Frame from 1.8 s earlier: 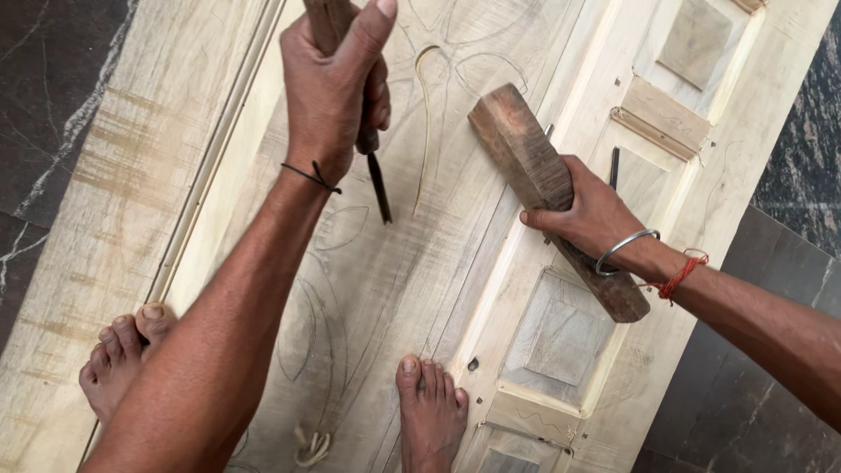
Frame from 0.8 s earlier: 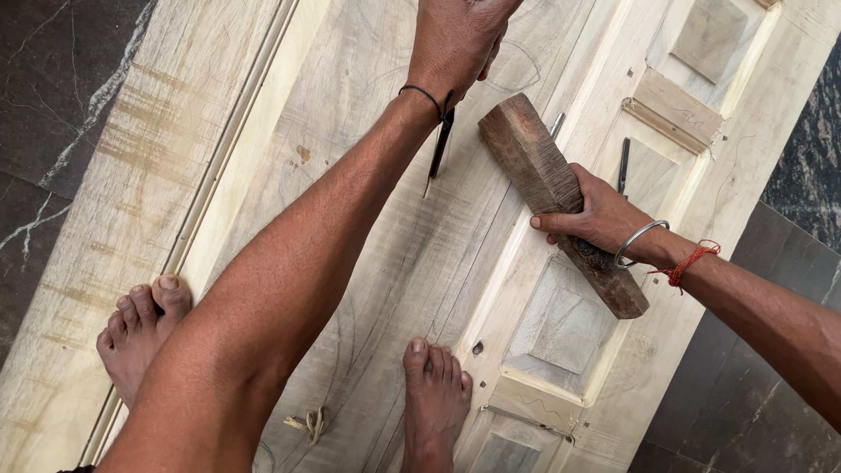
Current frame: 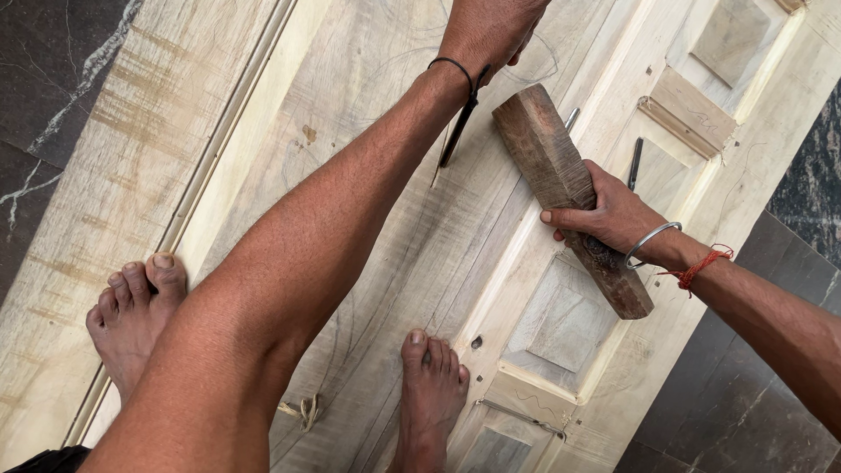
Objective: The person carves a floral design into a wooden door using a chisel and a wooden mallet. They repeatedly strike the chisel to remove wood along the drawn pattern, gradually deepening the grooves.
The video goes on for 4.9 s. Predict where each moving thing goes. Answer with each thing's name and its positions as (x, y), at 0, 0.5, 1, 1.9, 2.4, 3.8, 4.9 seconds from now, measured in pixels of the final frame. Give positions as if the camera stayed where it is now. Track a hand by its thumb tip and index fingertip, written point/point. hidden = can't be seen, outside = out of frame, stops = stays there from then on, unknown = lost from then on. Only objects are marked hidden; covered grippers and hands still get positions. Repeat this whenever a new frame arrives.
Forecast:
wooden-handled chisel: (470, 105) (475, 106) (472, 127) (468, 142) (470, 139) (466, 143) (463, 145)
wooden block mallet: (573, 202) (605, 159) (765, 53) (777, 55) (716, 56) (710, 67) (695, 76)
left hand: outside/(538, 36) outside/(549, 10) outside/(561, 21) (572, 17)/(548, 58) (563, 14)/(543, 57) (562, 22)/(541, 56) (566, 12)/(537, 50)
right hand: (546, 220)/(558, 186) (579, 179)/(601, 147) (581, 115)/(594, 105) (421, 348)/(428, 342) (418, 357)/(422, 335) (412, 348)/(423, 340) (414, 347)/(425, 341)

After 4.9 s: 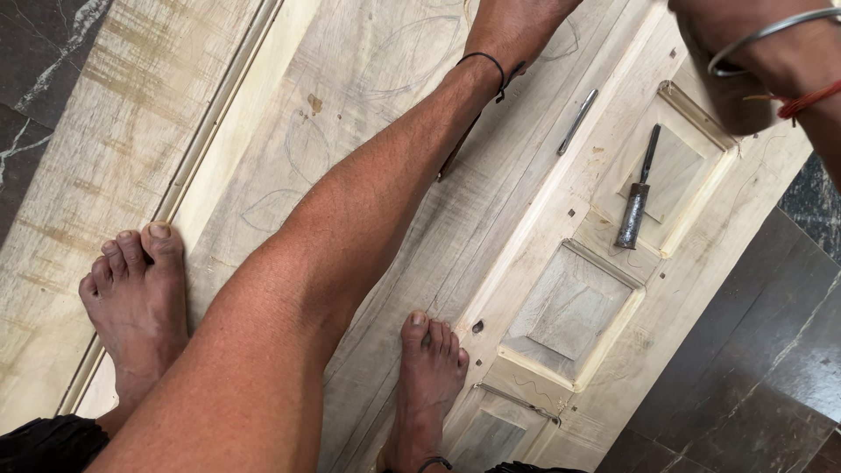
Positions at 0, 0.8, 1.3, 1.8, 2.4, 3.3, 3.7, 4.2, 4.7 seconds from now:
wooden-handled chisel: (474, 122) (476, 127) (476, 127) (478, 126) (480, 132) (507, 97) stops
wooden block mallet: (723, 59) (750, 53) (767, 49) (678, 3) (745, 57) outside outside (715, 7) outside
left hand: outside/(560, 23) (597, 2)/(569, 22) (593, 0)/(569, 23) (580, 2)/(564, 31) (584, 8)/(565, 35) (582, 21)/(564, 10) (580, 22)/(563, 10) (582, 25)/(565, 4) (582, 26)/(564, 0)
right hand: (413, 326)/(424, 321) (417, 325)/(427, 321) (425, 321)/(436, 318) (633, 80)/(641, 57) (698, 27)/(710, 5) (673, 34)/outside (669, 28)/outside (687, 20)/(711, 5) (672, 35)/(685, 3)

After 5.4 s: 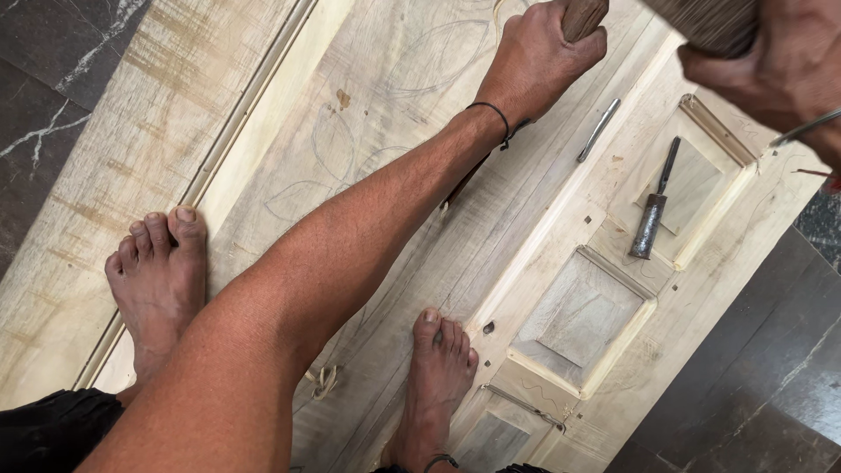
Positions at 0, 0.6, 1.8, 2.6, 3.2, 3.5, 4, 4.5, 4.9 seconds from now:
wooden-handled chisel: (523, 105) (523, 110) (523, 115) (516, 127) (520, 124) (523, 124) (524, 125) stops
wooden block mallet: (712, 21) (675, 27) (712, 27) (610, 182) (745, 66) (724, 36) (759, 90) (685, 47) (698, 51)
left hand: (602, 40)/(581, 30) (594, 48)/(576, 57) (596, 54)/(574, 60) (596, 65)/(574, 81) (591, 63)/(571, 76) (594, 65)/(576, 77) (596, 70)/(576, 81) (599, 77)/(579, 88) (598, 80)/(577, 94)
right hand: (692, 60)/(717, 23) (684, 66)/(717, 14) (690, 76)/(707, 19) (573, 195)/(602, 152) (669, 113)/(713, 27) (676, 88)/(704, 24) (697, 62)/(715, 53) (674, 90)/(704, 58) (675, 92)/(707, 53)

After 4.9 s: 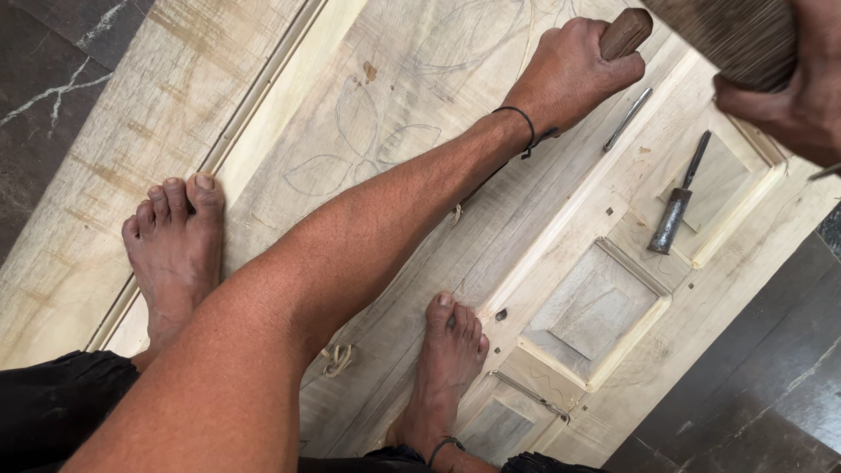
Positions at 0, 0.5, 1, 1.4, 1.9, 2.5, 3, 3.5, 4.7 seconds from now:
wooden-handled chisel: (549, 116) (547, 115) (544, 122) (544, 124) (542, 125) (532, 134) (511, 119) (522, 124) (533, 131)
wooden block mallet: (738, 39) (821, 90) (715, 42) (717, 39) (824, 44) (731, 121) (617, 205) (627, 199) (769, 69)
left hand: (632, 65)/(608, 79) (631, 68)/(606, 79) (627, 74)/(603, 83) (626, 79)/(600, 89) (626, 80)/(601, 94) (617, 70)/(586, 96) (616, 25)/(581, 77) (627, 41)/(606, 72) (639, 55)/(614, 78)
right hand: (709, 82)/(747, 42) (726, 75)/(773, 27) (714, 87)/(759, 27) (714, 91)/(760, 22) (731, 83)/outside (687, 139)/(748, 72) (590, 231)/(624, 166) (602, 224)/(629, 161) (719, 93)/(742, 93)

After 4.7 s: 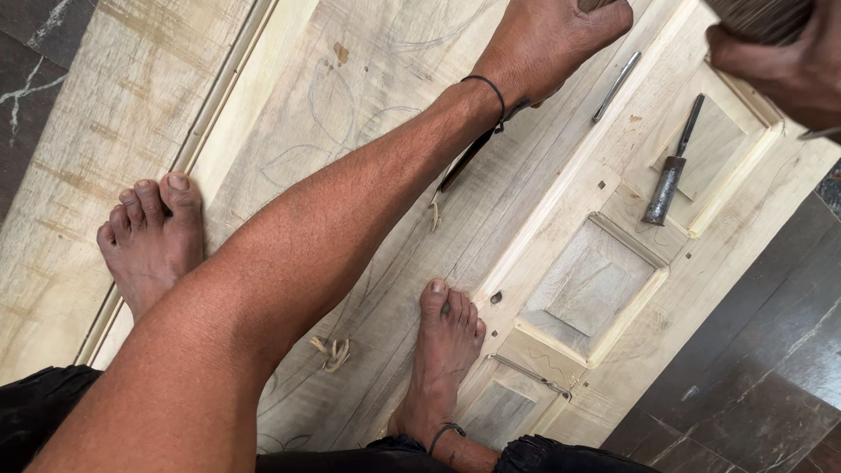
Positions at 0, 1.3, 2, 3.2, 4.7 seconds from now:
wooden-handled chisel: (518, 102) (523, 111) (508, 110) (541, 97) (548, 111)
wooden block mallet: (762, 20) (811, 87) (756, 96) (773, 49) (716, 28)
left hand: (624, 13)/(599, 40) (608, 55)/(585, 61) (614, 8)/(587, 42) (636, 40)/(612, 6) (625, 75)/(601, 77)
right hand: (710, 50)/(735, 48) (739, 40)/(753, 40) (725, 27)/(720, 43) (713, 46)/(718, 60) (715, 47)/(722, 62)

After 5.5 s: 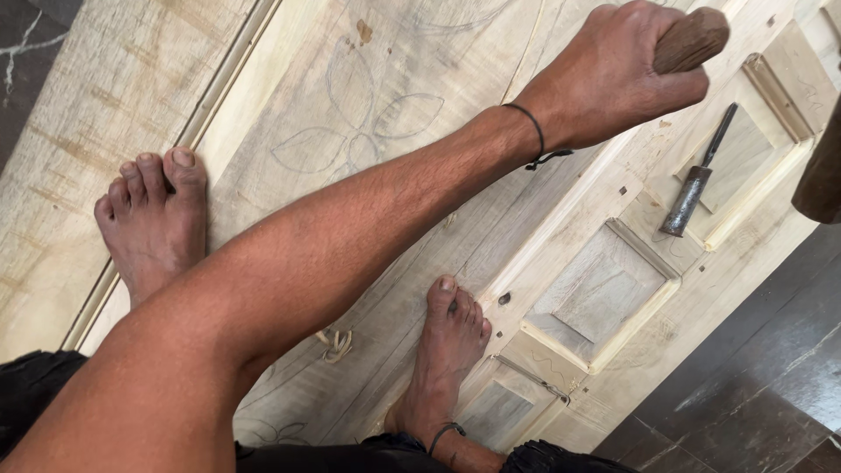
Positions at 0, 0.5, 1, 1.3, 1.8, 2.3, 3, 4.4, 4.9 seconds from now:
wooden-handled chisel: (605, 102) (594, 117) (603, 111) (594, 119) (592, 110) (579, 116) (555, 123) (538, 136) (545, 134)
wooden block mallet: (823, 164) (824, 151) (823, 48) (796, 51) (833, 152) (773, 45) (741, 43) (827, 18) (727, 35)
left hand: (700, 86)/(671, 75) (681, 101)/(655, 92) (694, 95)/(673, 72) (689, 101)/(659, 99) (685, 89)/(660, 85) (669, 88)/(643, 91) (651, 90)/(617, 98) (637, 103)/(596, 108) (643, 99)/(602, 110)
right hand: (789, 45)/(788, 62) (799, 59)/(803, 60) (754, 79)/(780, 50) (737, 103)/(771, 56) (765, 82)/(817, 19) (722, 112)/(766, 26) (709, 118)/(764, 1) (749, 88)/outside (729, 122)/(799, 1)

